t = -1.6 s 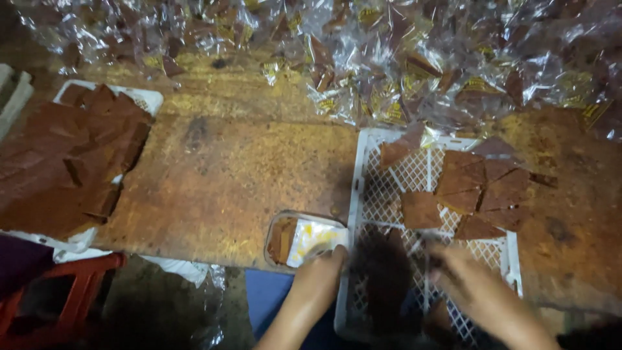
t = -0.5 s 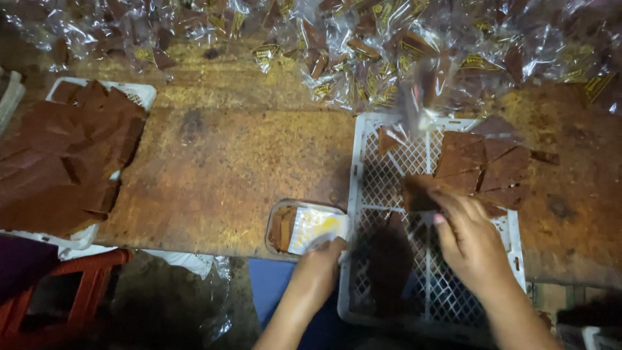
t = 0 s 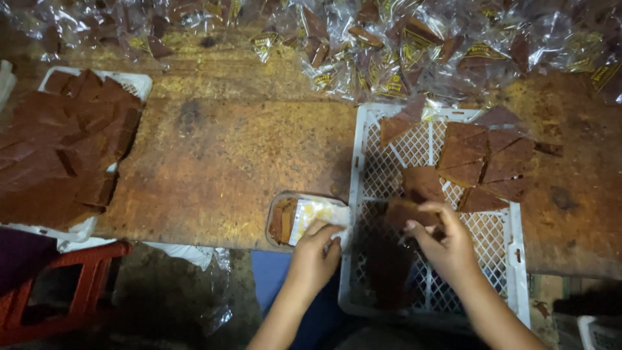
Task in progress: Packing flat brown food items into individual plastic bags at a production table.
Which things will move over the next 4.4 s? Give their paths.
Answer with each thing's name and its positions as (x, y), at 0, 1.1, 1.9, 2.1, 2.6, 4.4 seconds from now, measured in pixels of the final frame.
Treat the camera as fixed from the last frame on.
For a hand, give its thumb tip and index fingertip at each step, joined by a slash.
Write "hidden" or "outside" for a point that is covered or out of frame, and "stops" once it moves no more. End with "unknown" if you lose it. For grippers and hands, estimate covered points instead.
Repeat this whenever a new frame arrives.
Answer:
brown food slice: hidden hidden (387, 233) (358, 235) (393, 54) hidden
left hand: (335, 240)/(343, 227) (338, 234)/(318, 218) (331, 244)/(345, 218) (346, 249)/(365, 215) (344, 236)/(348, 231) (380, 246)/(393, 239)
right hand: (411, 231)/(414, 212) (404, 261)/(402, 231) (395, 255)/(394, 243) (373, 254)/(364, 236) (405, 217)/(402, 192) (434, 234)/(419, 212)

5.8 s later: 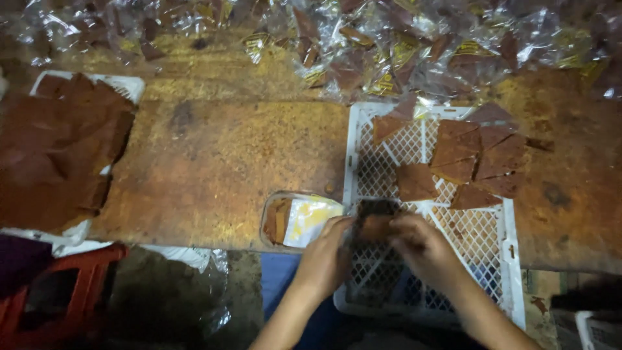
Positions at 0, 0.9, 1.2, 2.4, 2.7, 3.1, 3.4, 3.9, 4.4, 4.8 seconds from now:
squarish brown food slice: (416, 182) (416, 182) (410, 187) (385, 234) hidden hidden hidden hidden hidden hidden
brown food wedge: (459, 135) (459, 135) (459, 135) (459, 135) (459, 135) (459, 135) (459, 135) (452, 137) (398, 190) (390, 196)
brown food wedge: (454, 168) (454, 168) (454, 168) (454, 168) (454, 168) (454, 168) (454, 168) (454, 168) (399, 226) (392, 224)
brown food wedge: (499, 185) (499, 185) (499, 185) (499, 185) (499, 185) (499, 185) (499, 185) (477, 197) (456, 209) (442, 217)
brown food slice: hidden hidden hidden hidden (371, 238) (353, 231) (369, 221) hidden hidden hidden
clear plastic bag with yellow print: hidden hidden hidden hidden (316, 223) (329, 227) (372, 225) hidden hidden hidden
left hand: (341, 253)/(354, 219) (344, 261)/(352, 234) (330, 238)/(330, 239) (345, 256)/(355, 243) (333, 253)/(327, 253) (335, 245)/(350, 216) (371, 281)/(401, 255) (336, 244)/(337, 243) (334, 237)/(340, 235) (330, 240)/(334, 231)
right hand: (392, 243)/(387, 229) (433, 187)/(413, 171) (404, 193)/(422, 185) (414, 219)/(394, 209) (391, 251)/(379, 212) (384, 257)/(363, 240) (400, 242)/(385, 227) (453, 135)/(457, 137) (409, 206)/(417, 181) (447, 230)/(443, 214)

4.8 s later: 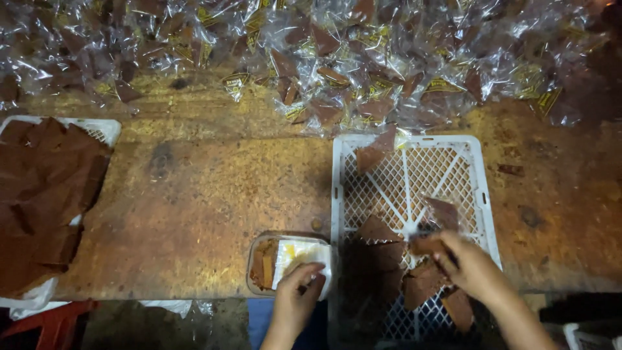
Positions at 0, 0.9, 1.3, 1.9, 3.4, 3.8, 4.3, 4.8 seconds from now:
brown food wedge: (377, 230) (377, 230) (373, 247) (329, 262) hidden hidden hidden hidden
brown food slice: hidden hidden hidden hidden (353, 269) (378, 270) hidden hidden
left hand: (320, 278)/(323, 269) (334, 286)/(330, 280) (321, 271)/(323, 262) (313, 272)/(318, 236) (339, 283)/(351, 254) (361, 297)/(364, 275) (315, 280)/(322, 273) (389, 305)/(394, 274)
right hand: (433, 258)/(428, 242) (408, 219)/(406, 193) (373, 265)/(380, 242) (344, 276)/(331, 263) (377, 285)/(356, 272) (408, 257)/(391, 239) (384, 288)/(371, 278) (383, 242)/(368, 247)

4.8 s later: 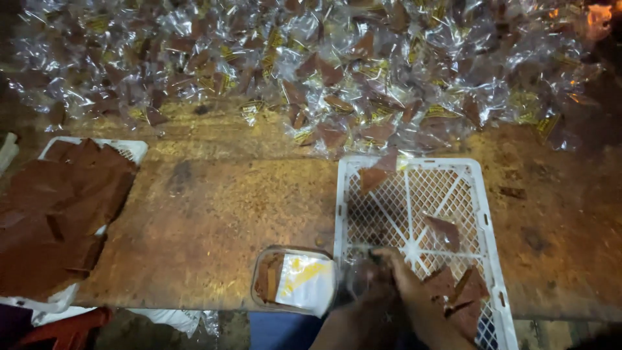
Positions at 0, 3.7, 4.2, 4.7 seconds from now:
left hand: (385, 319)/(390, 289) (316, 280)/(319, 269) unknown

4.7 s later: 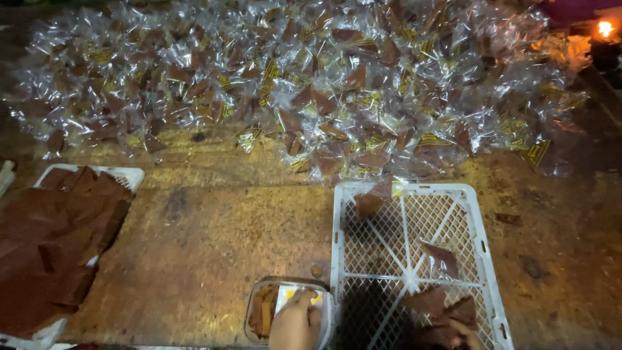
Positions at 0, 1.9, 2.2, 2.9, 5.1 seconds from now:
left hand: (313, 309)/(316, 297) (349, 314)/(360, 285) (358, 336)/(371, 319) (326, 335)/(333, 326) (314, 314)/(327, 316)
right hand: (441, 333)/(434, 316) (364, 315)/(343, 302) (405, 312)/(384, 290) (459, 318)/(448, 303) (408, 283)/(400, 248)

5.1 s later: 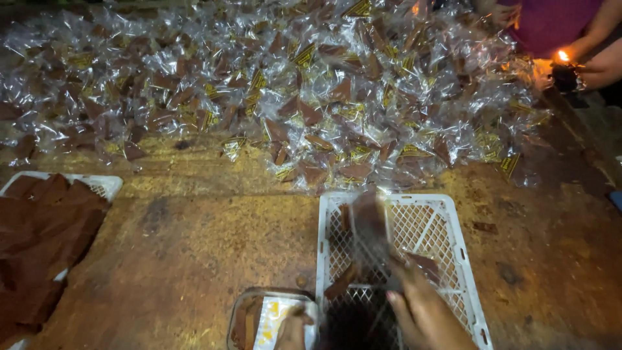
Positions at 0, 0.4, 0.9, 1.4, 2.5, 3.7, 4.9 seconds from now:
triangular brown food slice: (352, 215) (352, 215) (352, 215) (352, 215) (352, 215) (341, 227) hidden
brown slice in clear bag: (424, 266) (424, 266) (424, 266) (424, 266) (424, 266) (424, 266) (421, 279)
brown food slice: (340, 284) (338, 294) (376, 288) (368, 331) hidden hidden hidden
clear plastic bag with yellow print: hidden hidden hidden (286, 328) (340, 313) hidden hidden
left hand: (296, 326)/(309, 328) (305, 347)/(309, 343) (304, 346)/(319, 324) (343, 348)/(350, 335) outside/(368, 340) (293, 334)/(303, 319) outside/(343, 348)
right hand: (387, 291)/(380, 257) (338, 305)/(336, 277) (382, 308)/(382, 288) (391, 307)/(381, 306) (367, 326)/(354, 305) (352, 237)/(352, 234) (413, 296)/(425, 254)

